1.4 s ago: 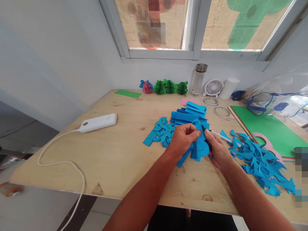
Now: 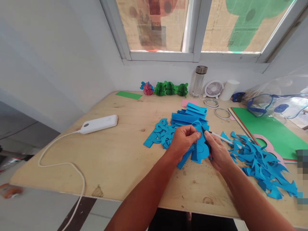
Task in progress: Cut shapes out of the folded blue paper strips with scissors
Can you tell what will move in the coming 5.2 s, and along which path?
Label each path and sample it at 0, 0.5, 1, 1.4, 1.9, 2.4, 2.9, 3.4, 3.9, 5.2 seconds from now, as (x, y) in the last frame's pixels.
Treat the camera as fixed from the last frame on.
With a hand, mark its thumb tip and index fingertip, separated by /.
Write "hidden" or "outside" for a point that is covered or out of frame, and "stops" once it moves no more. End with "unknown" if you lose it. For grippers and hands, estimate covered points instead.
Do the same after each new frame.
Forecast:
small black scissors: (206, 139) (205, 139) (204, 139) (204, 139) (203, 139) (203, 140) (203, 141) (206, 140) (215, 135) (211, 137)
folded blue paper cutout: (201, 145) (197, 144) (195, 144) (195, 144) (194, 145) (193, 146) (193, 146) (193, 140) (199, 132) (193, 127)
left hand: (206, 133)/(196, 139) (201, 131)/(197, 135) (200, 130)/(197, 134) (200, 130)/(196, 135) (201, 130)/(196, 136) (199, 131)/(195, 137) (199, 132)/(195, 137) (194, 125)/(192, 131) (195, 125)/(189, 129) (196, 126)/(196, 128)
right hand: (204, 132)/(203, 144) (203, 132)/(206, 147) (202, 132)/(205, 150) (201, 132)/(204, 150) (201, 132)/(204, 148) (201, 133)/(204, 149) (200, 132)/(204, 148) (205, 130)/(199, 140) (204, 132)/(207, 135) (208, 129)/(205, 135)

